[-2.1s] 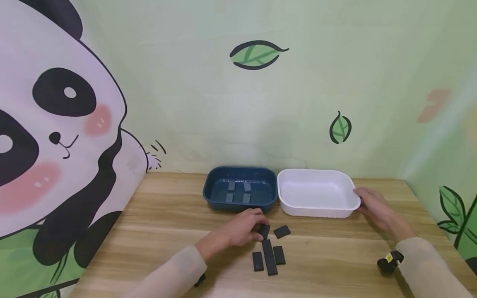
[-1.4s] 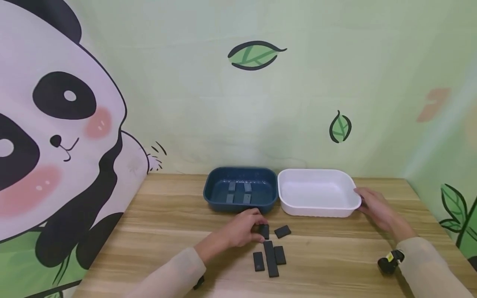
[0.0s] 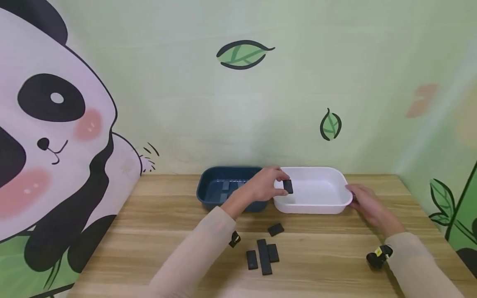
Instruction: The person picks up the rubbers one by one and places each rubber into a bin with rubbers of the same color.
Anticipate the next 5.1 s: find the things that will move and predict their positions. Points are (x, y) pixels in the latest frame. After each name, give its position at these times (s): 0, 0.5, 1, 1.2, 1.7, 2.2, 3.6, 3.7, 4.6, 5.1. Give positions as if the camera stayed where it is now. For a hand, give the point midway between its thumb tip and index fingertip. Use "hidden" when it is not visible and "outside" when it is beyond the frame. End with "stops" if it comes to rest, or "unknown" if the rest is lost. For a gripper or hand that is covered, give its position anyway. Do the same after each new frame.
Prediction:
left hand: (282, 184) (287, 177) (289, 178) (287, 179) (286, 183) (286, 184) (277, 199) (276, 207) (271, 224) (271, 226)

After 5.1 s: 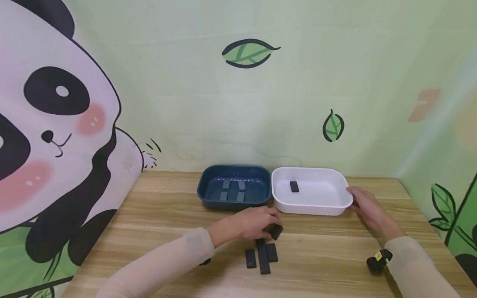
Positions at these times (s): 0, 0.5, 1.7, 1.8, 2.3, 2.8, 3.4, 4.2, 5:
black rectangular rubber: (275, 231) (279, 229) (306, 182) (306, 183) (306, 184) (305, 187) stops
left hand: (271, 225) (274, 223) (299, 180) (298, 180) (299, 181) (298, 184) (299, 183) (283, 167) (271, 222)

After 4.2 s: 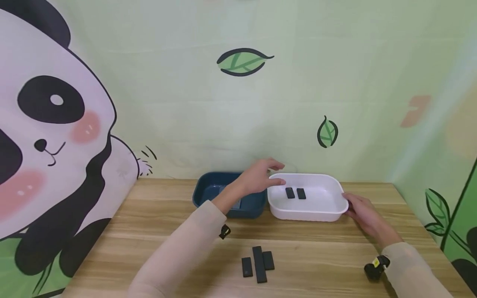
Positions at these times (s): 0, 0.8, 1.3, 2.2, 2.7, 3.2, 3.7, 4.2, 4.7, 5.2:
black rectangular rubber: (268, 260) (268, 260) (269, 260) (272, 257) (273, 256) (278, 255) (297, 224) (309, 194) (312, 185) (312, 188)
left hand: (278, 173) (267, 228) (266, 252) (268, 250) (269, 250) (272, 246) (289, 219) (300, 191) (304, 182) (303, 184)

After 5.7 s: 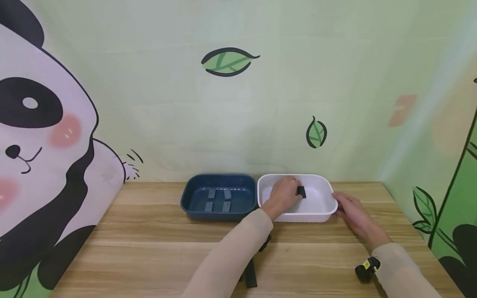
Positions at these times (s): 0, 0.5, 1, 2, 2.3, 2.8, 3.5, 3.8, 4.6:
left hand: (293, 188) (294, 189) (294, 189) (280, 197) (263, 211) (242, 247) (246, 248) (251, 249) (250, 246)

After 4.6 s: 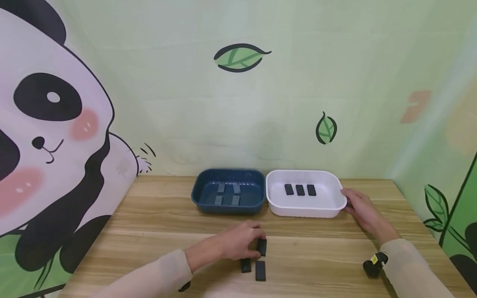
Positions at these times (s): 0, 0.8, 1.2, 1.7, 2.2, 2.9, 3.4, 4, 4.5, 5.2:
black rectangular rubber: (262, 247) (288, 216) (291, 194) (292, 197) (291, 200) stops
left hand: (259, 239) (281, 211) (285, 191) (286, 193) (285, 196) (284, 197) (284, 196) (286, 191) (272, 201) (255, 258)

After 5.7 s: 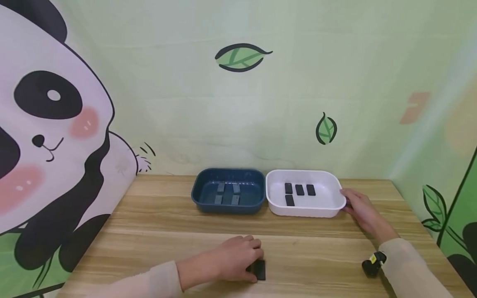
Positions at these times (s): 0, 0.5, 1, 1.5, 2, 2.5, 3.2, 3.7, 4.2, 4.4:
black rectangular rubber: (260, 270) (262, 268) (279, 238) (292, 195) (300, 193) (301, 199) stops
left hand: (254, 262) (257, 259) (272, 230) (285, 193) (292, 188) (293, 196) (294, 197) (294, 197) (295, 189) (293, 182)

